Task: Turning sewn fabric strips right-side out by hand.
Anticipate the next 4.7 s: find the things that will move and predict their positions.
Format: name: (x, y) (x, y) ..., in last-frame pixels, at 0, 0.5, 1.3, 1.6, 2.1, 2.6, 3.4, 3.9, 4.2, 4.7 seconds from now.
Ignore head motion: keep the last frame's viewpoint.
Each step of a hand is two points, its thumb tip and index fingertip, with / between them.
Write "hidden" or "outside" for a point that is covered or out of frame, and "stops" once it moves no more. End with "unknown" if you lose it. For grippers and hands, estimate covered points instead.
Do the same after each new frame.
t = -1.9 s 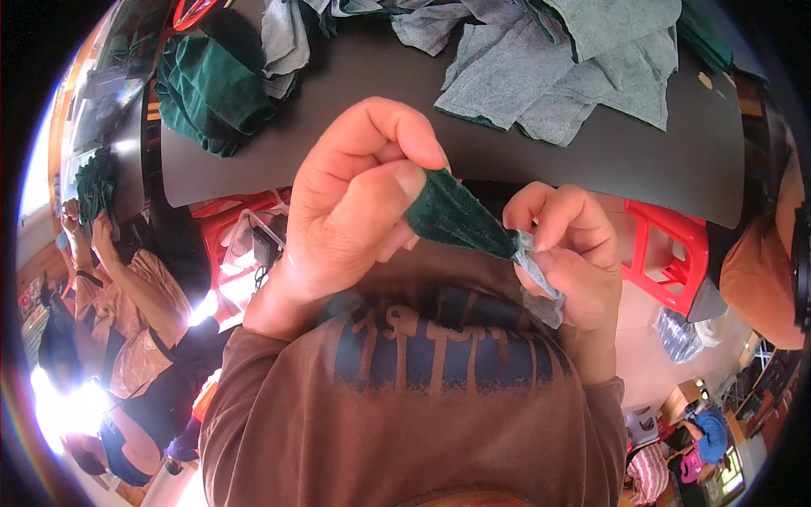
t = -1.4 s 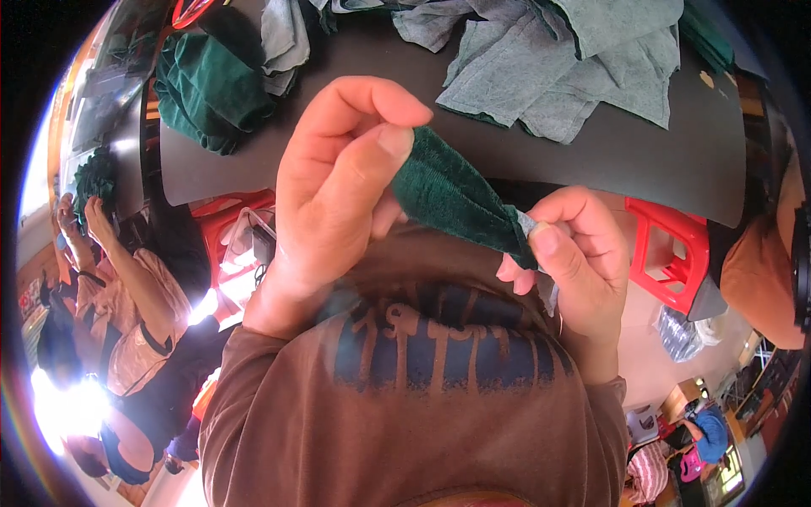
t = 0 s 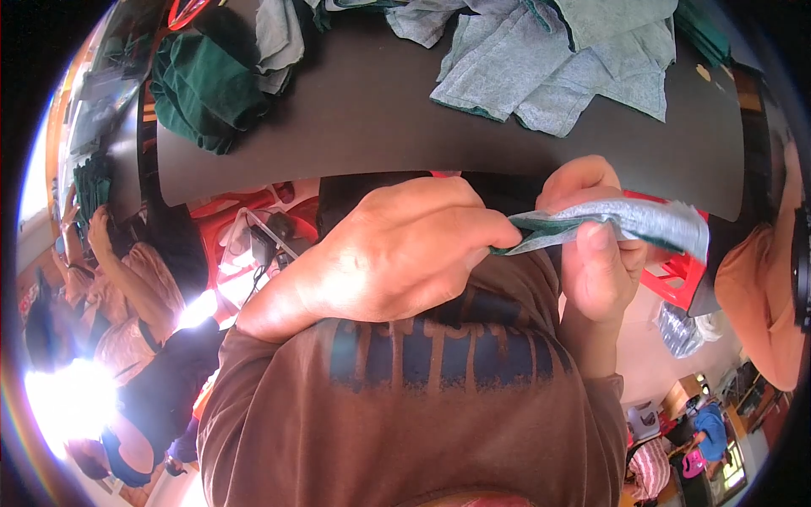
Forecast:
green velvet strip with grey backing: (558, 228) (597, 205) (564, 216) (542, 207) (524, 219) (524, 225) (500, 227) (486, 236) (485, 274) (473, 294)
left hand: (469, 244)/(512, 229) (475, 271)/(551, 231) (479, 310)/(544, 241) (480, 338)/(550, 206) (492, 259)/(529, 254) (491, 282)/(523, 278) (510, 276)/(524, 248) (489, 277)/(503, 250) (485, 292)/(479, 271) (471, 294)/(467, 278)
right hand: (567, 245)/(549, 204) (617, 233)/(531, 155) (655, 178)/(484, 106) (589, 188)/(434, 168) (533, 251)/(474, 128) (560, 226)/(481, 166) (543, 237)/(485, 164) (507, 241)/(514, 228) (505, 276)/(521, 267) (484, 300)/(511, 291)

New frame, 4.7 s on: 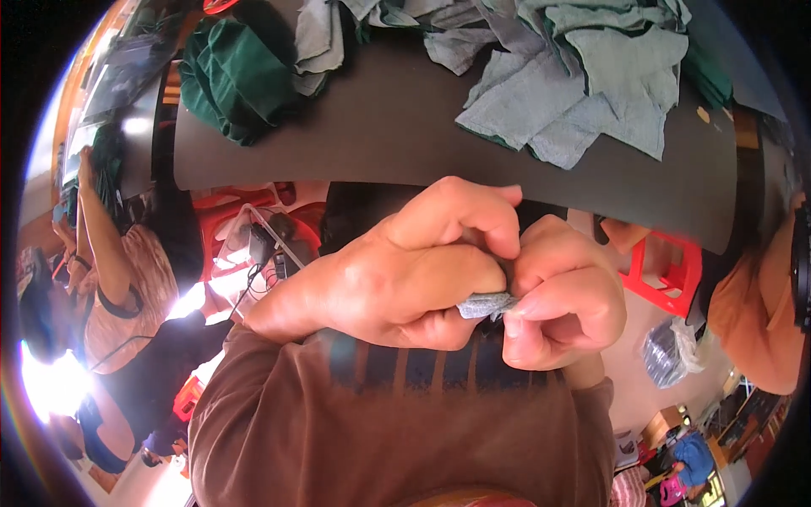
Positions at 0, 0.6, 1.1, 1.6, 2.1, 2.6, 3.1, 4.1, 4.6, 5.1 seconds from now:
green velvet strip with grey backing: (485, 304) (497, 256) (483, 252) (493, 222) (498, 227) (516, 229) (523, 241) (490, 261) (492, 231) (499, 208)
left hand: (482, 304)/(480, 290) (487, 274)/(506, 249) (478, 273)/(494, 242) (492, 229)/(489, 196) (499, 238)/(505, 196) (474, 231)/(512, 201) (487, 286)/(506, 266) (472, 244)/(478, 226) (472, 222)/(467, 206) (473, 208)/(468, 193)
right hand: (494, 310)/(522, 302) (518, 262)/(519, 223) (502, 285)/(517, 258) (500, 253)/(521, 237) (503, 251)/(534, 243) (514, 230)/(539, 186) (515, 249)/(548, 234) (499, 252)/(507, 232) (480, 250)/(512, 181) (466, 260)/(498, 181)

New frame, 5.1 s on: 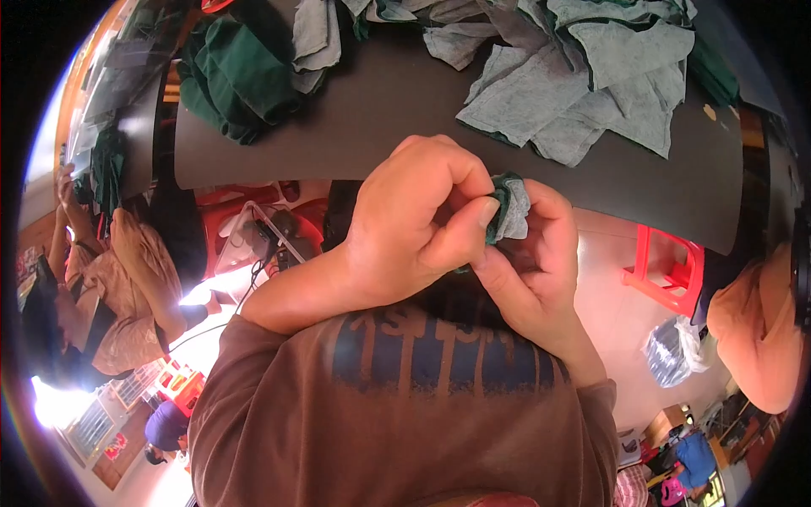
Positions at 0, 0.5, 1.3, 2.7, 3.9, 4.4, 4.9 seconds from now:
green velvet strip with grey backing: (504, 209) (524, 215) (510, 246) hidden (488, 236) (462, 272) (272, 188)
left hand: (477, 208)/(473, 194) (491, 213)/(480, 200) (496, 232)/(485, 220) (445, 242)/(481, 220) (426, 211)/(439, 211) (475, 238)/(480, 226) (270, 137)/(279, 137)
right hand: (470, 261)/(503, 181) (517, 252)/(551, 194) (526, 240)/(520, 238) (514, 218)/(501, 218) (514, 276)/(550, 280) (488, 273)/(516, 259) (414, 247)/(424, 251)

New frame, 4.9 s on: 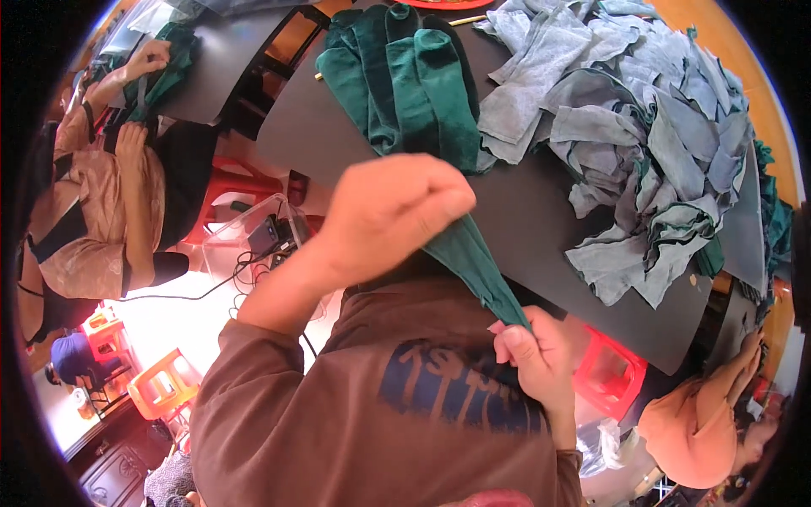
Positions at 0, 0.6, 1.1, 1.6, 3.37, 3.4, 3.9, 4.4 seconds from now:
green velvet strip with grey backing: (469, 257) (460, 222) (469, 130) (407, 92) stops
green velvet strip with grey backing: hidden hidden hidden hidden (551, 163) (551, 167) (552, 196) (521, 233)
left hand: (462, 202)/(460, 202) (435, 123)/(451, 95) (486, 138)/(476, 85) (465, 143)/(477, 96) (539, 210)/(535, 205) (537, 209)/(532, 204) (538, 239)/(536, 225) (469, 187)/(496, 171)
right hand: (508, 331)/(498, 332) (491, 327)/(491, 313) (487, 329)/(484, 317) (500, 320)/(500, 308) (534, 271)/(558, 244) (531, 266)/(553, 238) (552, 259)/(553, 245) (536, 241)/(558, 218)

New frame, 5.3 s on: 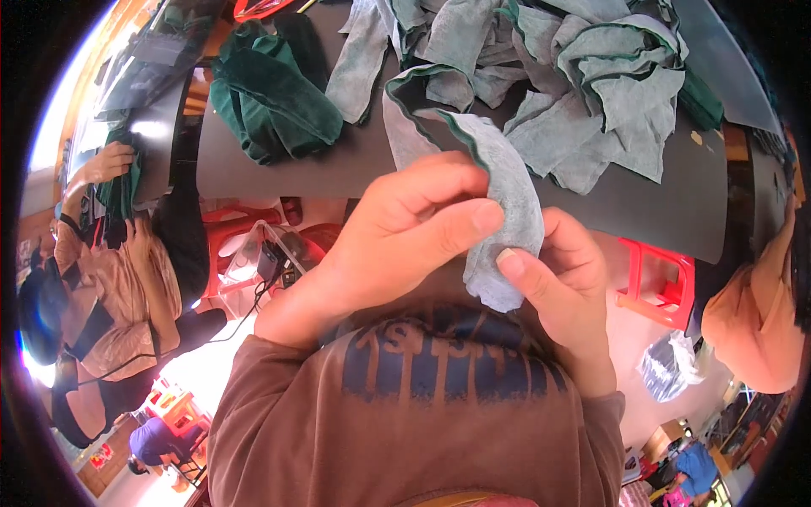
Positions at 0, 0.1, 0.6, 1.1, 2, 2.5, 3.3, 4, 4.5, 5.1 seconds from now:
green velvet strip with grey backing: (507, 196) (508, 197) (514, 215) (525, 254) (538, 221) (540, 217) (541, 233) (520, 229) (514, 222) (504, 257)
left hand: (486, 208)/(495, 209) (493, 222)/(490, 221) (512, 247)/(481, 244) (519, 241)/(505, 251) (486, 284)/(521, 233) (487, 302)/(526, 234) (446, 273)/(541, 244) (493, 230)/(505, 255) (489, 231)/(494, 251) (494, 285)/(510, 273)
right hand: (517, 258)/(507, 237) (522, 259)/(511, 233) (533, 250)/(548, 229) (528, 273)/(533, 269) (526, 253)/(536, 254) (518, 255)/(531, 254) (567, 224)/(483, 212) (524, 254)/(506, 182) (509, 250)/(484, 184) (523, 263)/(511, 220)

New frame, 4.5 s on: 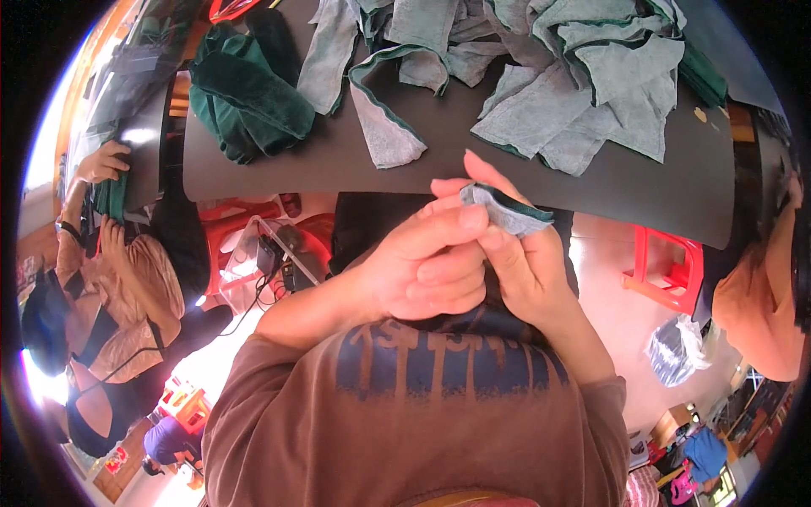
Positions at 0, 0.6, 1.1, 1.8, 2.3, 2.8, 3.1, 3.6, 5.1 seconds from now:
green velvet strip with grey backing: (501, 209) (492, 247) (477, 244) (501, 228) (509, 220) (515, 218) (543, 229) (538, 271) (540, 254)
left hand: (472, 220)/(479, 242) (481, 278)/(499, 264) (468, 286)/(481, 264) (494, 262)/(508, 238) (496, 213)/(508, 194) (485, 225)/(508, 203) (503, 259)/(525, 233) (513, 267)/(535, 236) (453, 161)/(458, 164)
right hand: (496, 240)/(469, 168) (513, 253)/(499, 206) (492, 258)/(501, 246) (510, 245)/(537, 224) (511, 248)/(542, 237) (518, 239)/(545, 218) (535, 241)/(557, 216) (541, 280)/(568, 255) (579, 258)/(568, 248)

